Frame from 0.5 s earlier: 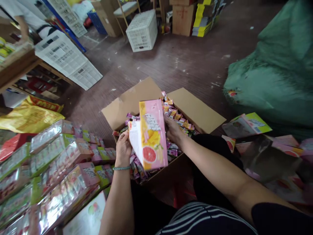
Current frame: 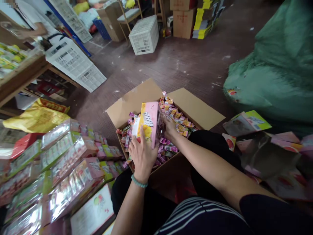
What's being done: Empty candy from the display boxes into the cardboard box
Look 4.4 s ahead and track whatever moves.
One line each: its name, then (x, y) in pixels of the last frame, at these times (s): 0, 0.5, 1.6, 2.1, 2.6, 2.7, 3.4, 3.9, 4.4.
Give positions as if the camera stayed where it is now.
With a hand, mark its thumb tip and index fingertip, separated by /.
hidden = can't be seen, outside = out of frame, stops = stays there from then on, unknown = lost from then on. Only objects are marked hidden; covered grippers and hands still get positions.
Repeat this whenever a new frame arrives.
pink and yellow candy display box: (149, 124) (138, 115) hidden (161, 136) (161, 141) (145, 132) (93, 138) (87, 134) (84, 132)
left hand: (155, 143)/(139, 128) (139, 131)/(128, 120) unknown

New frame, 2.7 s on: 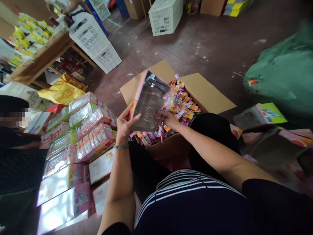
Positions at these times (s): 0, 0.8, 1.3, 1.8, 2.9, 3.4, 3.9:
pink and yellow candy display box: (151, 101) (107, 105) (103, 101) (101, 98) outside hidden hidden
red-edged white candy display box: (101, 197) (101, 197) (101, 197) (101, 197) (101, 197) (101, 197) (119, 190)
left hand: (141, 115)/(135, 104) (108, 114)/(107, 113) (106, 113)/(105, 112) (108, 108)/(106, 107) (161, 114)/(160, 106) (106, 142)/(105, 142) (121, 208)/(121, 177)
right hand: (158, 117)/(156, 118) (138, 140)/(138, 140) (141, 121)/(140, 110) (141, 133)/(139, 124) (251, 97)/(279, 77) unknown

